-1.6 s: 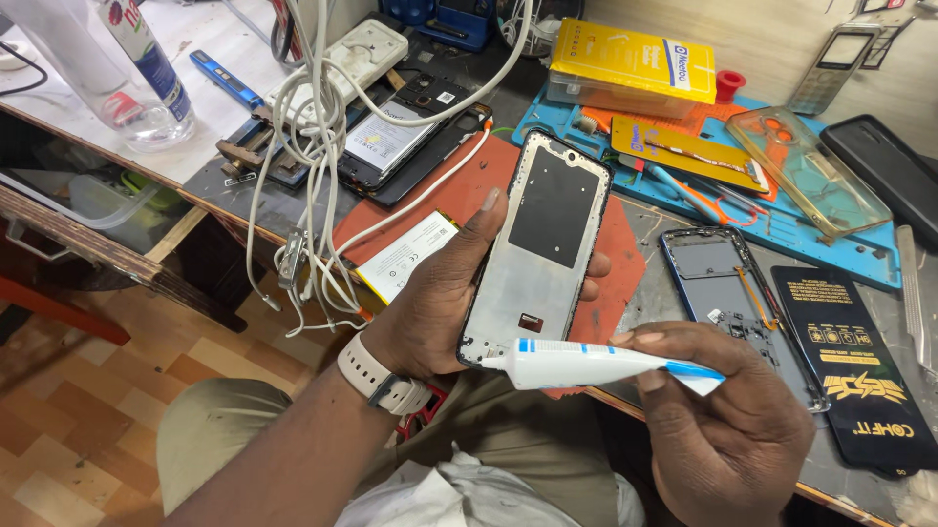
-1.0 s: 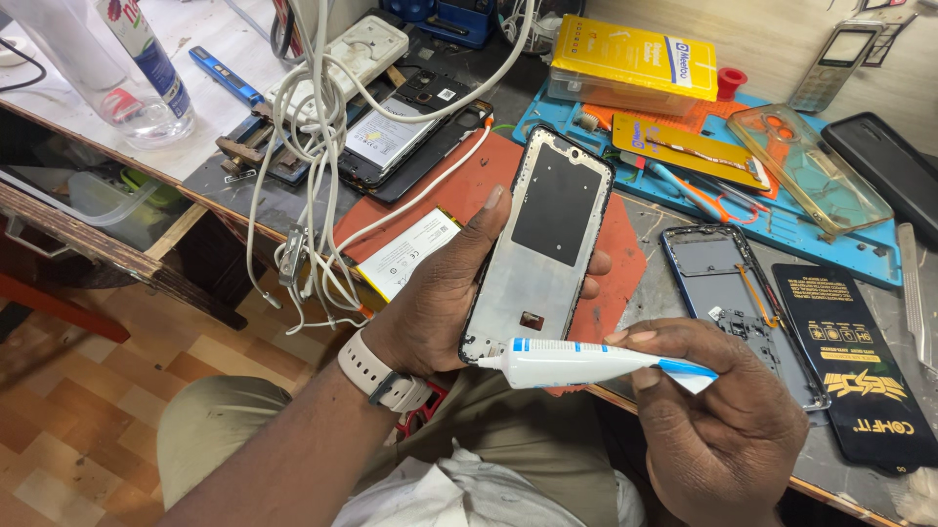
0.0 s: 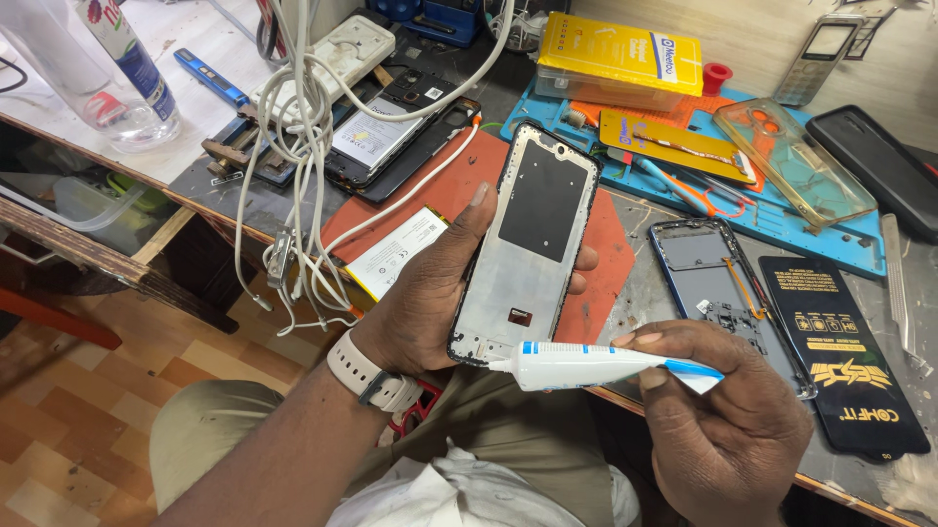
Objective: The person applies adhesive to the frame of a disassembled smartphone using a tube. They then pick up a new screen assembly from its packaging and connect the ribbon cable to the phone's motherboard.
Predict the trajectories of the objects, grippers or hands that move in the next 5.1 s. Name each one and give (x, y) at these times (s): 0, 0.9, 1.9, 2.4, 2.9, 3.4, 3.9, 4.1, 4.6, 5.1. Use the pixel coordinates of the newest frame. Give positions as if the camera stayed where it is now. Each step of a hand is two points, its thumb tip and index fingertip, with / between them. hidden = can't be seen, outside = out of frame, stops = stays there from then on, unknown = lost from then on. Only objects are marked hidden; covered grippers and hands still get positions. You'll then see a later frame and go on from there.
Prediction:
silver phone frame: (525, 247) (524, 245) (522, 244) (520, 243) (519, 245) (518, 249) (496, 241) (493, 240) (490, 240) (484, 234)
white and blue adhesive tube: (604, 366) (620, 369) (639, 375) (646, 377) (653, 381) (672, 366) (665, 305) (616, 304) (608, 297) (612, 155)
left hand: (476, 191)/(570, 211) (477, 190)/(568, 203) (474, 187)/(568, 205) (473, 186)/(566, 204) (473, 186)/(566, 206) (469, 187)/(564, 210) (440, 176)/(538, 188) (435, 177)/(533, 191) (427, 180)/(522, 187) (419, 178)/(508, 182)
right hand: (652, 370)/(656, 344) (669, 372)/(668, 347) (687, 377)/(684, 354) (692, 377)/(692, 358) (701, 383)/(696, 361) (722, 371)/(721, 359) (681, 339)/(702, 311) (637, 349)/(633, 310) (642, 351)/(630, 298) (681, 198)/(685, 156)

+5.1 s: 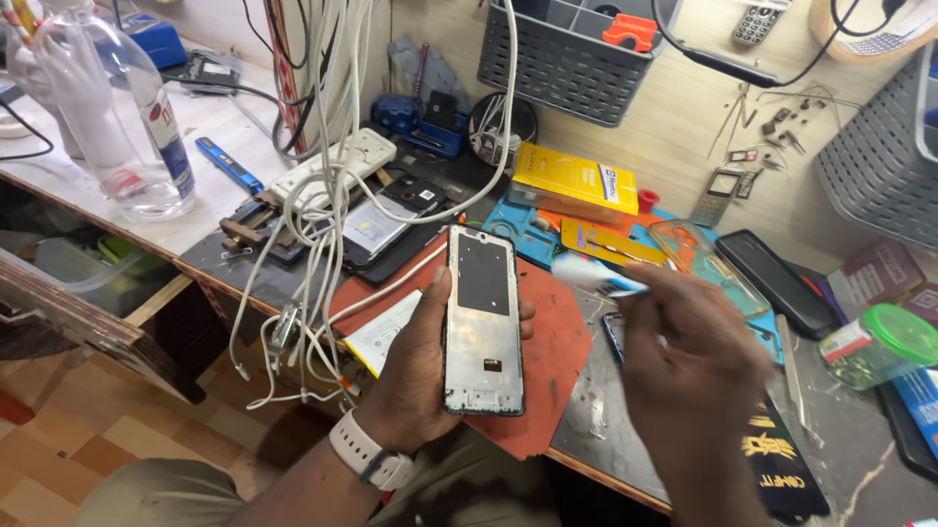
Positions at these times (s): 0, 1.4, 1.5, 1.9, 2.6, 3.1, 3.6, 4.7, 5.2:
silver phone frame: (482, 321) (512, 336) (525, 348) (542, 396) (545, 327) (557, 351) (538, 338) (542, 367) (545, 361)
white and blue adhesive tube: (596, 275) (531, 349) stops
replacement screen with yellow backing: (611, 246) (611, 246) (611, 246) (611, 246) (611, 246) (611, 246) (622, 250) (615, 233) (735, 225)
left hand: (433, 273)/(501, 279) (474, 285)/(549, 314) (482, 303)/(549, 330) (492, 348)/(566, 340) (523, 245)/(568, 291) (551, 257)/(592, 303) (534, 251)/(568, 273) (496, 286)/(565, 305) (511, 285)/(579, 313)
right hand: (636, 301)/(638, 272) (728, 409)/(780, 344) (696, 375)/(737, 305) (625, 279)/(648, 247) (694, 254)/(711, 253) (691, 255)/(709, 255) (686, 260)/(704, 259) (659, 236)/(657, 228) (766, 211)/(704, 232)

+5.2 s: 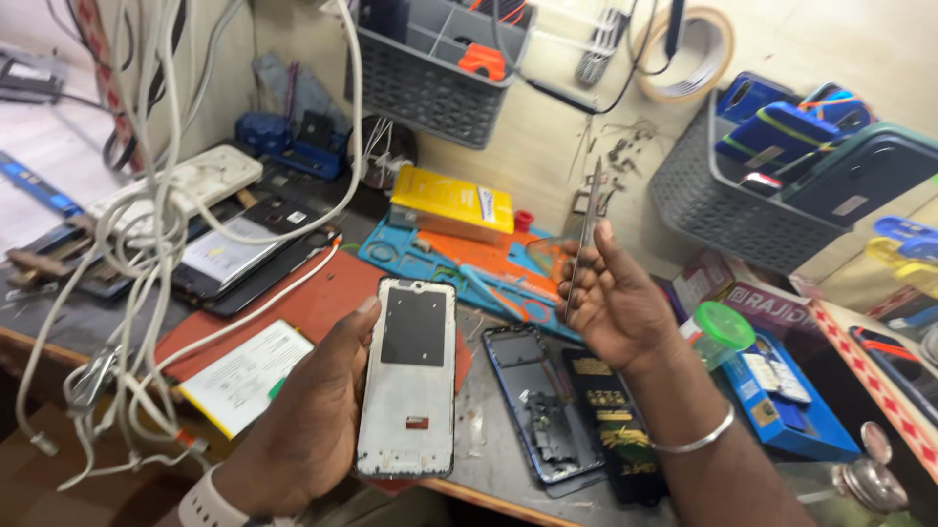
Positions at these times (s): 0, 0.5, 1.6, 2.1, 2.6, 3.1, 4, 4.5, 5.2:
silver phone frame: (409, 378) (393, 332) (357, 310) (353, 304) (378, 294) (372, 290) (382, 276) (388, 281) (379, 270)
replacement screen with yellow backing: (585, 242) (542, 252) (458, 297) (459, 315) (447, 297) (456, 312) (498, 279) (460, 298) (460, 296)
left hand: (373, 302)/(444, 327) (319, 310)/(392, 289) (189, 333)/(355, 257) (183, 348)/(348, 254) (254, 371)/(350, 253) (245, 350)/(359, 249) (302, 310)/(356, 202) (335, 314)/(375, 223) (370, 345)/(368, 231)
right hand: (607, 229)/(562, 248) (560, 277)/(513, 251) (472, 362)/(479, 295) (468, 383)/(481, 300) (443, 381)/(468, 291) (448, 385)/(478, 298) (545, 291)/(484, 282) (482, 385)/(471, 292) (473, 371)/(470, 291)

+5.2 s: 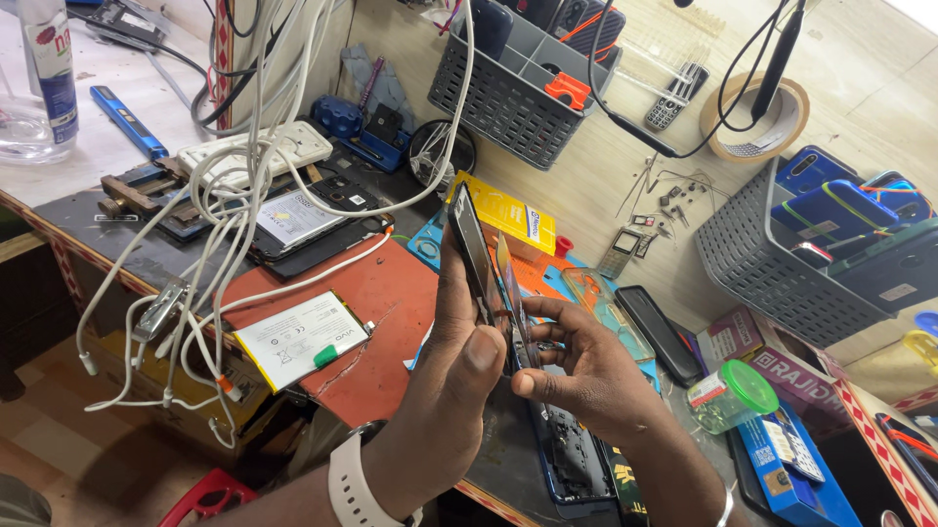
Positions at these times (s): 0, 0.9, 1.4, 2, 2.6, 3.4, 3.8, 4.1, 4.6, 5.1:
silver phone frame: (476, 263) (475, 274) (489, 280) (495, 292) (496, 305) (511, 347) (507, 353) (513, 375) (517, 372) (509, 356)
replacement screen with yellow backing: (514, 307) (513, 309) (520, 289) (513, 297) (510, 302) (512, 346) (507, 353) (510, 375) (517, 372) (509, 356)
left hand: (474, 327)/(460, 227) (468, 323)/(450, 237) (473, 345)/(470, 249) (489, 378)/(491, 259) (490, 373)/(495, 261) (486, 320)/(519, 333) (478, 323)/(505, 335) (488, 350)/(518, 339) (491, 346)/(511, 353) (479, 328)/(504, 330)
right hand: (520, 380)/(519, 306) (505, 389)/(516, 301) (508, 376)/(530, 287) (489, 374)/(527, 294) (486, 378)/(522, 292) (558, 321)/(515, 331) (540, 339)/(518, 339) (569, 319)/(547, 304) (580, 315)/(573, 312) (562, 324)/(535, 323)

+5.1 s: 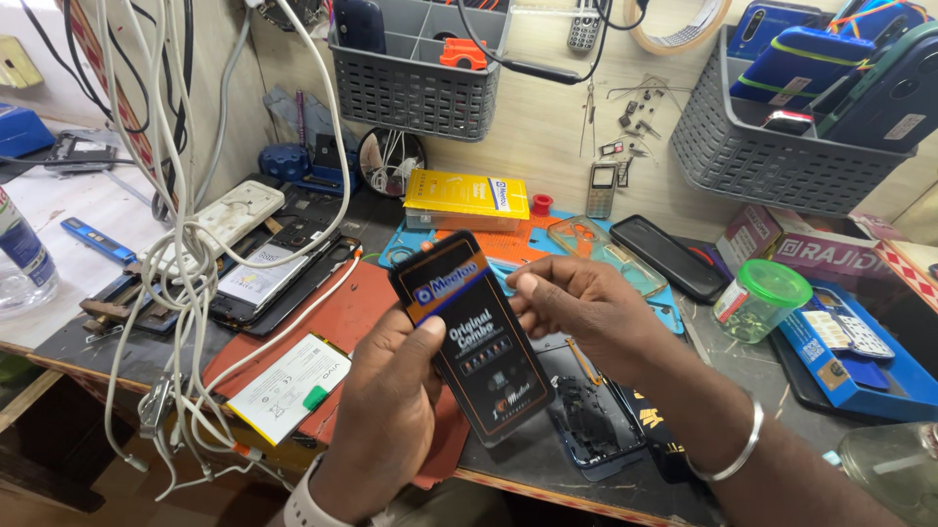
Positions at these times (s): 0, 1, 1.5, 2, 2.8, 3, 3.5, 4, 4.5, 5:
silver phone frame: (471, 338) (449, 321) (450, 315) (470, 351) (506, 350) (510, 329) (463, 325) (499, 303) (497, 320) (477, 352)
replacement screen with yellow backing: (471, 338) (449, 321) (450, 315) (470, 351) (512, 348) (518, 323) (501, 335) (527, 318) (510, 302) (477, 352)
left hand: (430, 322)/(461, 314) (410, 309)/(442, 305) (417, 319)/(449, 297) (441, 328)/(473, 315) (508, 365)/(525, 327) (477, 347)/(502, 324) (490, 361)/(477, 300) (535, 385)/(468, 301) (498, 364)/(489, 304) (442, 333)/(475, 307)
right hand: (529, 286)/(509, 292) (497, 344)/(472, 332) (499, 341)/(472, 322) (507, 309)/(487, 261) (550, 318)/(552, 299) (542, 318)/(548, 295) (549, 307)/(545, 288) (557, 290)/(549, 267) (527, 295)/(533, 249) (518, 298)/(496, 300)

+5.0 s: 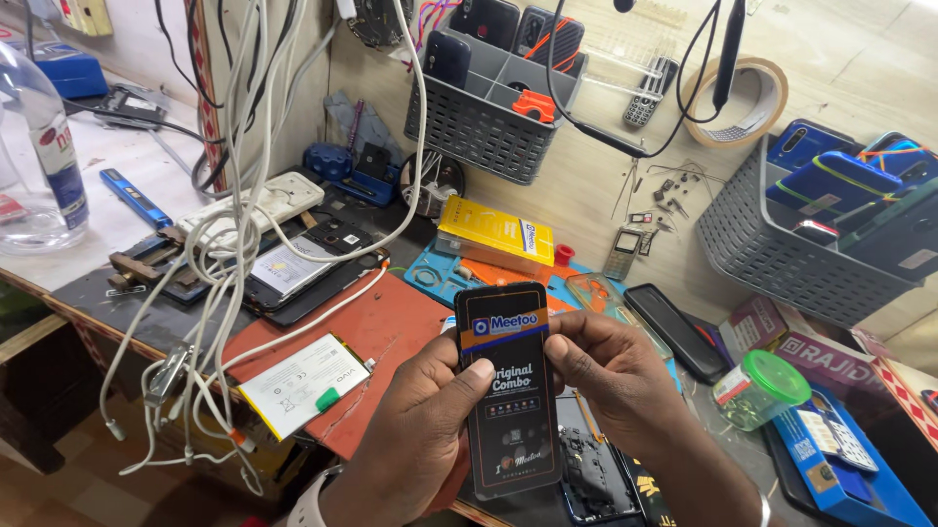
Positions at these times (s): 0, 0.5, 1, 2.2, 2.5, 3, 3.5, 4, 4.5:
silver phone frame: (509, 389) (510, 395) (468, 325) (483, 328) (485, 325) (501, 333) (503, 325) (492, 310) (490, 323)
replacement screen with yellow backing: (509, 389) (510, 395) (468, 325) (483, 328) (485, 325) (501, 333) (503, 325) (492, 310) (492, 322)
left hand: (484, 365)/(516, 345) (489, 378)/(516, 365) (437, 301)/(454, 292) (469, 324)/(471, 309) (464, 324)/(474, 301) (475, 333)/(488, 308) (495, 332)/(501, 297) (487, 323)/(503, 280) (480, 335)/(484, 254)
right hand: (557, 345)/(530, 342) (556, 344)/(543, 343) (529, 374)/(506, 354) (537, 367)/(515, 351) (537, 369)/(513, 351) (586, 331)/(538, 367) (561, 374)/(536, 368) (557, 361)/(527, 349) (536, 387)/(497, 363)

